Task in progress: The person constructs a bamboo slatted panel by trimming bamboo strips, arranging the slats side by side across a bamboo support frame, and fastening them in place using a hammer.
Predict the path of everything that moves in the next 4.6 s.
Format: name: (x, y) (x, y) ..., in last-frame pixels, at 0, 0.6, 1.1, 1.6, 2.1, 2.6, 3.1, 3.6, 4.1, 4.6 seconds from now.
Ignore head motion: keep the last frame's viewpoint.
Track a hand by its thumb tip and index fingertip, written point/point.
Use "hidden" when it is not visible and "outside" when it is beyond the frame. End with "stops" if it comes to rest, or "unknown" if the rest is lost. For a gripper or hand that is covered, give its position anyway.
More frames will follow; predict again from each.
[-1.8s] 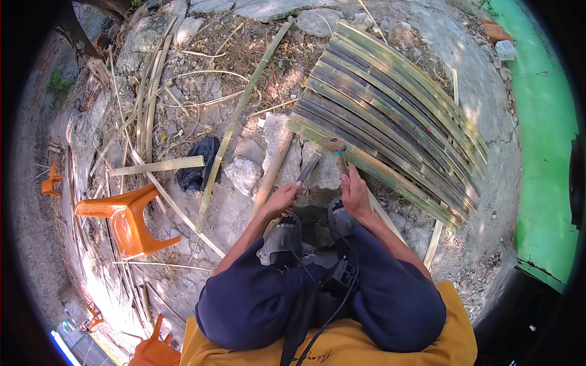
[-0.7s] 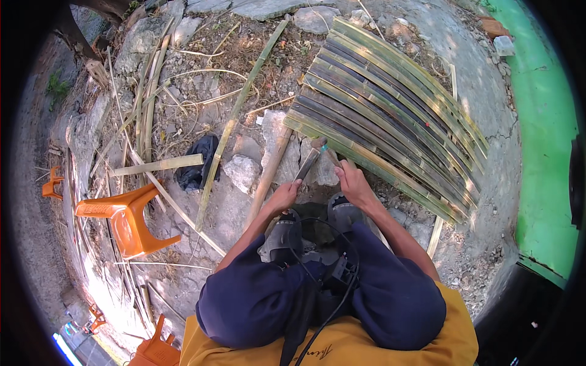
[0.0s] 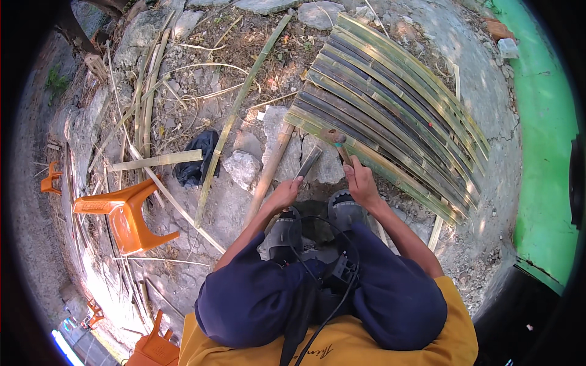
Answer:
hammer with wooden handle and teal grip: (348, 161) (349, 164) (346, 167) (346, 168) (344, 169) (347, 169) (344, 163) (349, 182) (340, 177) (345, 179)
dark-skinned bamboo slat: (282, 199) (281, 200) (281, 200) (281, 200) (283, 196) (280, 200) (271, 198) (244, 214) (251, 217) (268, 222)
left hand: (301, 173)/(294, 191) (300, 173)/(295, 191) (300, 173)/(294, 190) (302, 173)/(295, 191) (304, 170)/(298, 187) (299, 171)/(294, 188) (290, 168)/(286, 188) (266, 181)/(248, 195) (259, 158)/(254, 200) (274, 169)/(265, 207)
right hand: (343, 164)/(346, 164) (341, 167)/(344, 164) (340, 169)/(343, 166) (339, 171)/(343, 168) (340, 171)/(345, 166) (341, 171)/(347, 172) (340, 166)/(344, 168) (346, 181)/(351, 175) (335, 176)/(338, 163) (309, 175)/(311, 137)

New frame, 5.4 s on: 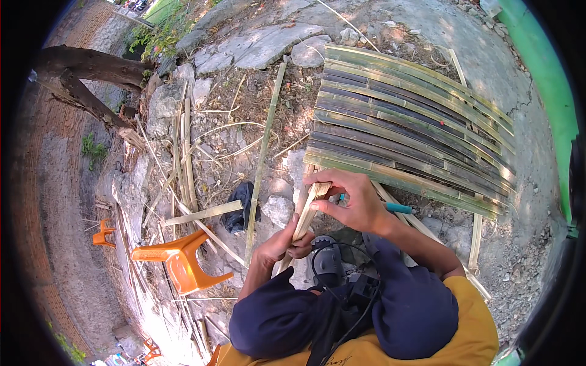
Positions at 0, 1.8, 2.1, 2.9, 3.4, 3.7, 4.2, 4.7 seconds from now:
dark-skinned bamboo slat: (291, 251) (85, 139) (120, 57) (383, 176) (403, 189) (383, 190) stops
left hand: (293, 207)/(293, 241) outside/(171, 11) unknown

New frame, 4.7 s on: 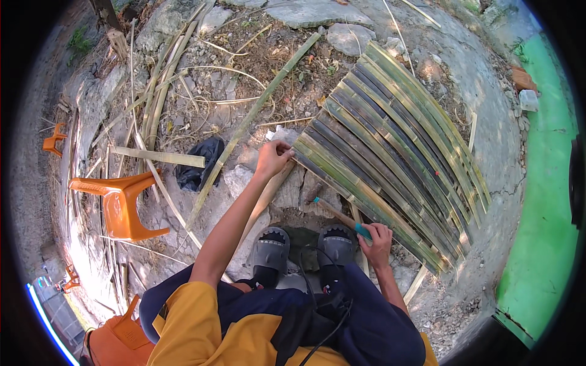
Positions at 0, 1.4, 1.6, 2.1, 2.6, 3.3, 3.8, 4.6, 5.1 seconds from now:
hammer with wooden handle and teal grip: (340, 216) (322, 183) (319, 184) (318, 182) (320, 182) (369, 205) (375, 216) (344, 198) (344, 200)
dark-skinned bamboo slat: (362, 209) (352, 208) (352, 208) (354, 209) (353, 207) (368, 217) (377, 225) (382, 226) (382, 227)
left hand: (292, 150)/(288, 146) (278, 149)/(273, 145) (280, 162)/(273, 159) (303, 169)/(283, 150) (298, 172)/(286, 161) (331, 186)/(330, 192) (360, 223)/(366, 207) (370, 223)/(369, 212) (368, 221)/(366, 214)
right hand: (361, 234)/(365, 223) (329, 196)/(331, 189) (328, 194)/(331, 187) (331, 192)/(333, 184) (332, 193)/(335, 192) (369, 221)/(376, 215) (379, 224)/(381, 223) (365, 203)/(366, 195) (363, 205)/(365, 198)

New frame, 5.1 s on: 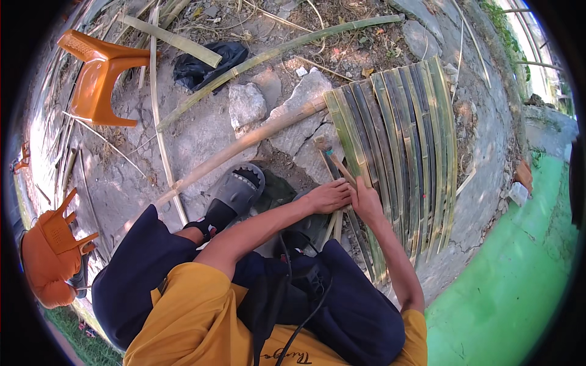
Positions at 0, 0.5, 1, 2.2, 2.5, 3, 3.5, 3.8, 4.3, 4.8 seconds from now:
hammer with wooden handle and teal grip: (348, 176) (351, 173) (346, 181) (366, 171) (349, 178) (358, 182) (353, 180) (347, 182) (347, 174) (351, 176)

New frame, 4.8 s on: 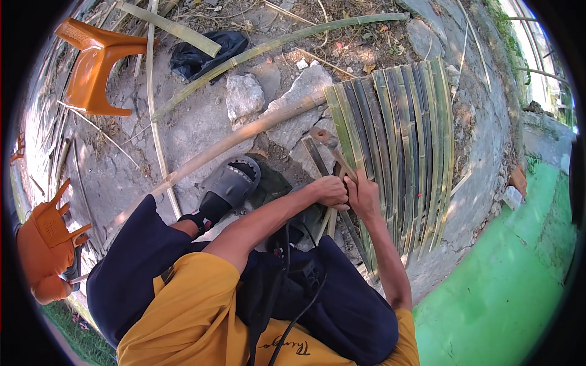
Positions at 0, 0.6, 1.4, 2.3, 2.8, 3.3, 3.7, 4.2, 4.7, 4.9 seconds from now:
hammer with wooden handle and teal grip: (349, 171) (345, 173) (357, 176) (373, 206) (372, 199) (375, 197) (373, 198) (358, 185) (348, 183) (347, 179)
dark-skinned bamboo slat: (342, 212) (343, 213) (346, 211) (345, 200) (358, 179) (365, 186) (362, 184) (350, 174) (345, 176) (344, 177)
left hand: (344, 207)/(337, 195) (347, 205)/(343, 194) (346, 207)/(341, 196) (340, 194)/(347, 186) (352, 168)/(358, 168) (346, 125)/(352, 120) (340, 119)/(349, 116) (319, 96)/(334, 89) (319, 97)/(323, 86) (319, 93)/(321, 84)
right hand: (347, 177)/(353, 174) (347, 178)/(354, 178) (351, 178)/(355, 174) (349, 213)/(363, 214) (366, 207)/(369, 206) (370, 207)/(373, 208) (365, 209)/(371, 207) (347, 194)/(359, 193) (347, 190)/(355, 186) (347, 188)/(355, 184)

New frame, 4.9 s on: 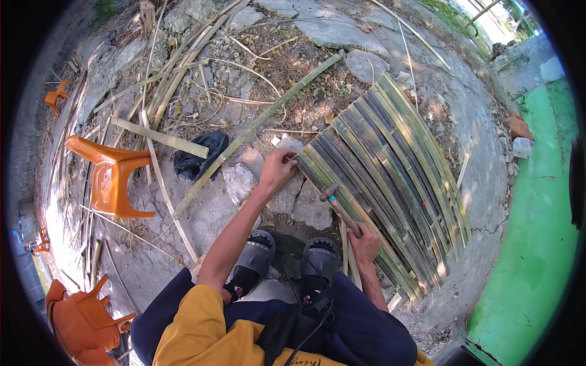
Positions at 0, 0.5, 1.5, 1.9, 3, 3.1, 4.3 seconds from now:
hammer with wooden handle and teal grip: (349, 221) (343, 221) (366, 279) (346, 278) (338, 263) (339, 263) (341, 267)
dark-skinned bamboo slat: (348, 220) (352, 236) (354, 232) stops
left hand: (295, 160)/(294, 151) (292, 159)/(290, 151) (224, 123)/(226, 119) (195, 167)/(197, 166) (188, 161)/(189, 158) (189, 162)/(190, 158) (223, 150)/(224, 145)
right hand: (351, 228)/(357, 221) (347, 228)/(352, 223) (362, 280)/(365, 281) (342, 279)/(347, 280) (338, 269)/(342, 267) stops

